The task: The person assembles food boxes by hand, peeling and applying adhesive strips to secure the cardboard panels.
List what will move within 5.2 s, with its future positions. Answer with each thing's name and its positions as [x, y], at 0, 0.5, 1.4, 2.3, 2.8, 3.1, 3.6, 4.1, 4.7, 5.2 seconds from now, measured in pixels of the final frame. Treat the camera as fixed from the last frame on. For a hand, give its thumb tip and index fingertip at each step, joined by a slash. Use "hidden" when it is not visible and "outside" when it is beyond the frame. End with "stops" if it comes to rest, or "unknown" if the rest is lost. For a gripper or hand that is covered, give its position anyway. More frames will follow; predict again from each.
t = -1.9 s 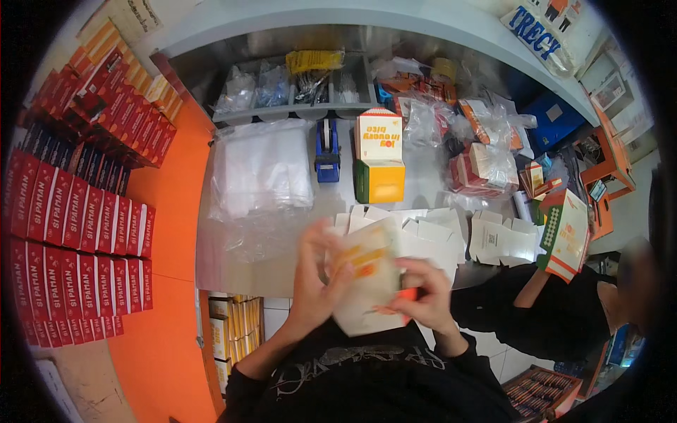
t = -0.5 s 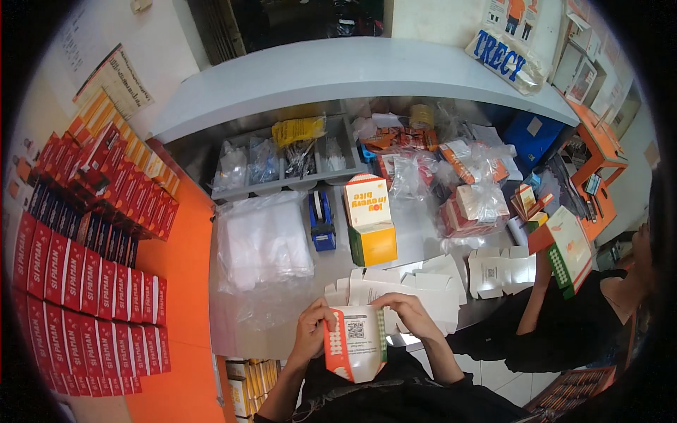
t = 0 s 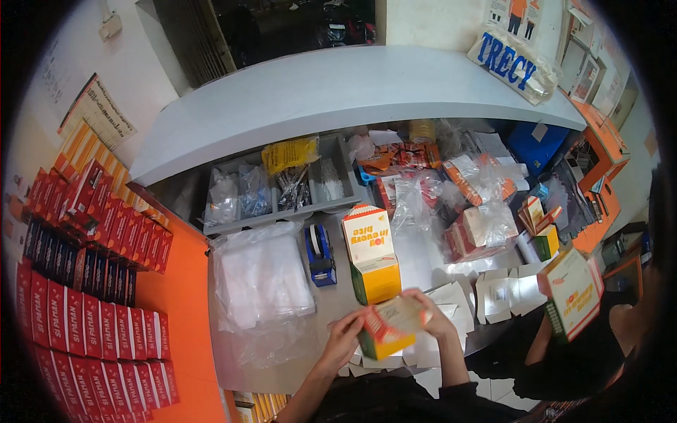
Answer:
printed cardboard food box: [389, 326] [370, 248] [370, 247] [362, 277] stops
printed cardboard food box: [392, 330] [392, 330] [390, 338] outside outside [358, 390] [373, 393] [349, 403] [319, 418] [352, 394]
left hand: [365, 317]/[367, 309] [375, 262]/[348, 255] [375, 266]/[349, 239] [386, 379]/[370, 360] [374, 393]/[372, 391] [361, 392]/[365, 384] [348, 372]/[329, 348] [358, 373]/[365, 367] [367, 400]/[368, 392] [348, 402]/[348, 383]
right hand: [409, 315]/[401, 288] [373, 242]/[387, 234] [371, 333]/[373, 322] [426, 381]/[429, 373] [390, 399]/[388, 405] [377, 391]/[372, 388] [431, 368]/[410, 335] [378, 397]/[363, 396] [388, 397]/[374, 399] [408, 338]/[408, 324]

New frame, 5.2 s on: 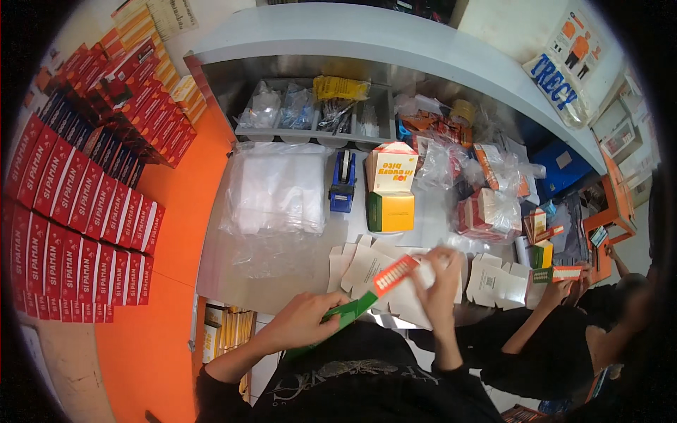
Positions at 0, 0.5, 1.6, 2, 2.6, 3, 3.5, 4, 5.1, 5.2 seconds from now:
printed cardboard food box: [360, 301] [357, 303] [353, 306] [365, 316] [398, 291] [369, 294] [353, 288] [329, 313] [332, 322] [332, 323]
left hand: [340, 323]/[345, 303] [365, 296]/[373, 301] [365, 318]/[377, 306] [366, 329]/[383, 325] [365, 318]/[371, 303] [376, 328]/[379, 314] [361, 297]/[358, 288] [359, 297]/[359, 293] [375, 305]/[372, 295] [375, 307]/[372, 296]
right hand: [415, 269]/[421, 253] [369, 329]/[366, 324] [382, 322]/[380, 307] [356, 364]/[345, 325] [382, 326]/[382, 320] [372, 321]/[376, 314] [406, 283]/[426, 255] [375, 333]/[361, 325] [384, 313]/[381, 301] [384, 314]/[382, 302]

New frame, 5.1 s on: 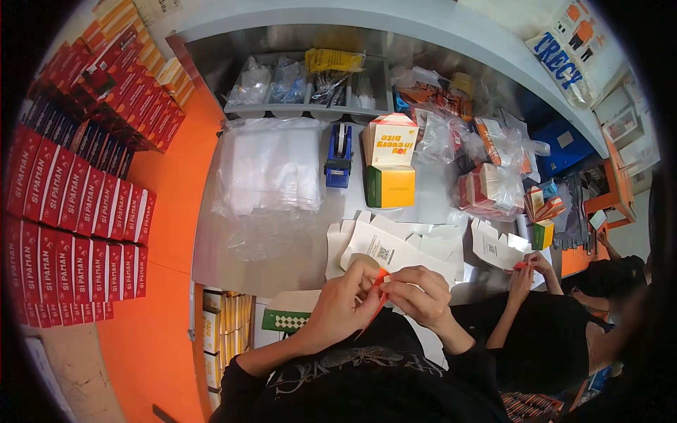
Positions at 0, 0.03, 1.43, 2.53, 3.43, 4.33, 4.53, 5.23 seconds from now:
printed cardboard food box: [333, 307] [333, 307] [370, 315] [355, 281] [390, 245] [407, 200] [390, 179] [385, 167]
left hand: [378, 287]/[375, 277] [378, 289]/[374, 278] [368, 315]/[360, 287] [348, 264]/[332, 224] [360, 268]/[355, 265] [388, 199]/[384, 188] [387, 183]/[364, 172] [386, 185]/[365, 145]
right hand: [387, 296]/[385, 283] [388, 296]/[386, 284] [400, 282]/[393, 280] [382, 297]/[396, 247] [413, 251]/[400, 247] [415, 206]/[417, 181] [394, 182]/[409, 168] [378, 225]/[374, 218]

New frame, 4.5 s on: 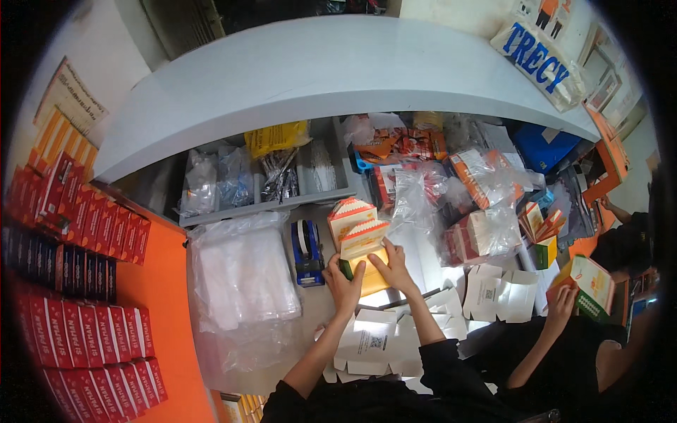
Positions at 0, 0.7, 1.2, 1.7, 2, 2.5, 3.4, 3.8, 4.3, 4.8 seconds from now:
printed cardboard food box: [367, 261] [359, 247] [357, 286] stops
printed cardboard food box: [381, 343] [381, 343] [383, 344] [382, 408] [382, 417] [387, 418] [383, 411] [373, 421] outside outside
left hand: [365, 266]/[338, 257] [366, 263]/[333, 225] [357, 331]/[329, 300] [366, 390]/[356, 382] outside outside/[361, 419] outside/[364, 408] outside outside outside
right hand: [373, 261]/[386, 237] [364, 316]/[358, 309] [384, 344]/[381, 337] [402, 393]/[408, 393] outside outside outside outside outside outside

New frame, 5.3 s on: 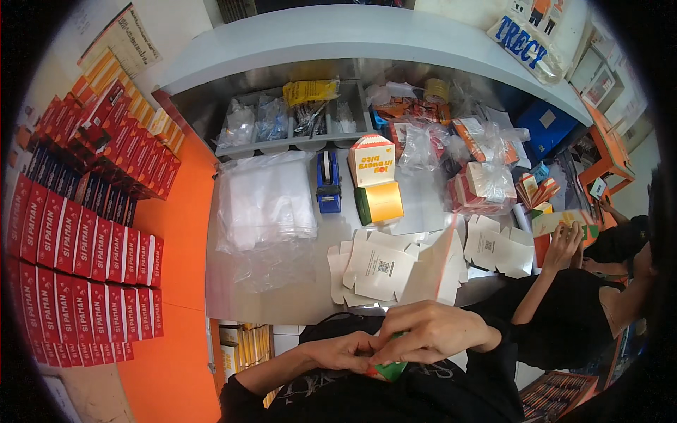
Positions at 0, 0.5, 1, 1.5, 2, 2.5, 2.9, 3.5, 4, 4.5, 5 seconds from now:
printed cardboard food box: [421, 301] [364, 285] [348, 260] [342, 319] [345, 318] [359, 277] [354, 284] [352, 284] [364, 301] [394, 270] [368, 288]
left hand: [374, 365]/[390, 357] [354, 276]/[337, 245] [377, 285]/[374, 270] [381, 298]/[382, 289] [385, 314]/[394, 297] [346, 318]/[347, 302] [352, 301]/[363, 304] [365, 319]/[368, 302] [375, 326]/[389, 311] [355, 299]/[349, 286] [372, 320]/[368, 306]
right hand: [397, 360]/[382, 353] [372, 330]/[379, 295] [398, 285]/[392, 272] [404, 320]/[395, 322] [397, 310]/[383, 298] [377, 304]/[370, 283] [364, 331]/[357, 327] [380, 324]/[376, 317] [367, 358]/[350, 332] [386, 316]/[387, 309] [367, 327]/[365, 308]

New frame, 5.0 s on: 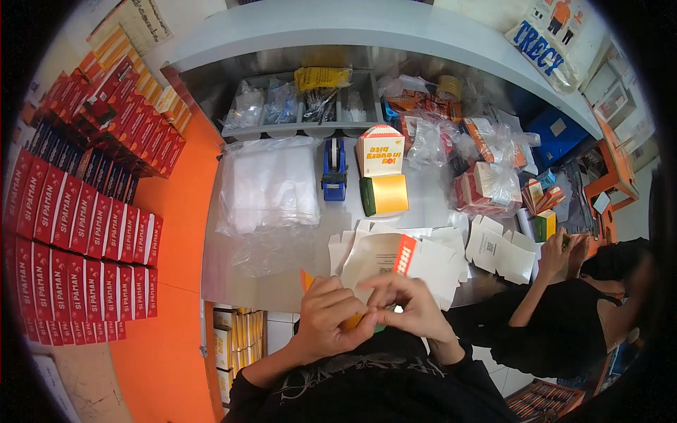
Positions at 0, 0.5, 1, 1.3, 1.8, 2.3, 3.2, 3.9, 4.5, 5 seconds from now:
printed cardboard food box: [370, 280] [345, 272] [326, 298] [319, 301] [329, 301] [369, 324] [384, 278] [372, 278] [375, 264] [396, 281]
left hand: [373, 314]/[369, 298] [363, 284]/[362, 267] [367, 295]/[363, 287] [370, 304]/[370, 292] [375, 320]/[382, 300] [372, 316]/[364, 304] [357, 279]/[336, 241] [364, 266]/[359, 261] [359, 245]/[360, 247] [380, 262]/[384, 256]
right hand: [367, 320]/[365, 300] [393, 270]/[400, 248] [378, 313]/[374, 301] [380, 313]/[375, 301] [372, 301]/[366, 285] [396, 304]/[389, 293] [405, 299]/[420, 258] [385, 270]/[377, 264] [406, 262]/[399, 260] [403, 249]/[397, 242]

